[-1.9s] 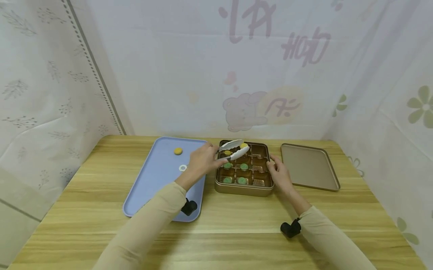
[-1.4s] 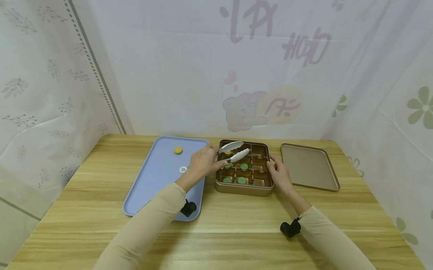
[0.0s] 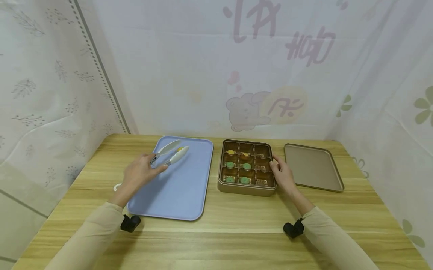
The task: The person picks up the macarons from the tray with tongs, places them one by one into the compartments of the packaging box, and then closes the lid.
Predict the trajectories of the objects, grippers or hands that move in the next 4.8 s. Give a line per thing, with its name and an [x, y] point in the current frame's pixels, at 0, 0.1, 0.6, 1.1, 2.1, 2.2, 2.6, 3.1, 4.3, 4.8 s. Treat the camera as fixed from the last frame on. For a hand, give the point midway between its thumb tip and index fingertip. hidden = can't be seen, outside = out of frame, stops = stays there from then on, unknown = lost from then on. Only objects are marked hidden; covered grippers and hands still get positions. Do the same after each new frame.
white-tipped metal tongs: [155, 163] [154, 164] [154, 164] [156, 164] [159, 161] [162, 159] [184, 153] [221, 152] [239, 157] [228, 157]
yellow macaron: [181, 149] [181, 149] [181, 149] [180, 149] [186, 145] [189, 144] [212, 137] [249, 140] hidden [260, 155]
left hand: [155, 162] [153, 162] [153, 163] [154, 163] [159, 160] [162, 159] [184, 152] [222, 151] [239, 157] [227, 156]

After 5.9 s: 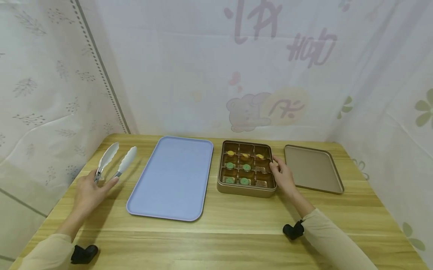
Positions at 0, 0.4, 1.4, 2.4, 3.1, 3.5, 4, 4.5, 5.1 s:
gold square tin lid: [313, 169] [313, 169] [313, 169] [313, 169] [314, 171] [317, 172] [320, 165] [310, 162] [302, 159]
left hand: [102, 178] [98, 178] [215, 155] [285, 170] [286, 170] [291, 171] [290, 165] [273, 167] [251, 162]
right hand: [267, 160] [268, 160] [320, 165] [338, 178] [337, 180] [341, 180] [348, 175] [336, 172] [323, 172]

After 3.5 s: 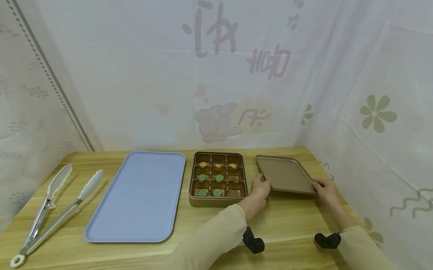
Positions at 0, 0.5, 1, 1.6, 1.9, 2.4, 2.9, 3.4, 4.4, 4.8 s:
gold square tin lid: [286, 175] [286, 168] [274, 166] [264, 163] [249, 179] [231, 175] [221, 171] stops
left hand: [262, 177] [260, 171] [242, 174] [219, 170] [209, 170] [193, 165] [190, 168] stops
right hand: [310, 182] [315, 177] [302, 175] [288, 176] [280, 171] [256, 169] [245, 168] [241, 170] [239, 168] [239, 167]

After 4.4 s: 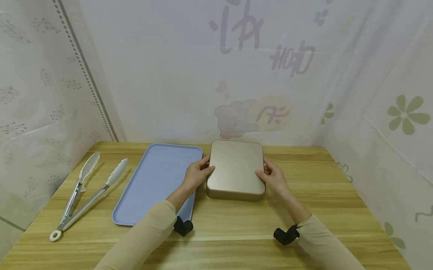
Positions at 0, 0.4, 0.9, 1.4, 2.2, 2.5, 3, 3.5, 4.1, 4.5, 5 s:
left hand: [207, 161] [208, 160] [207, 160] [208, 160] [207, 161] [207, 161] [206, 161] [206, 162] [206, 161] [208, 151] [208, 150]
right hand: [255, 165] [255, 164] [251, 166] [251, 166] [251, 166] [251, 168] [252, 167] [252, 167] [254, 166] [259, 157] [254, 158]

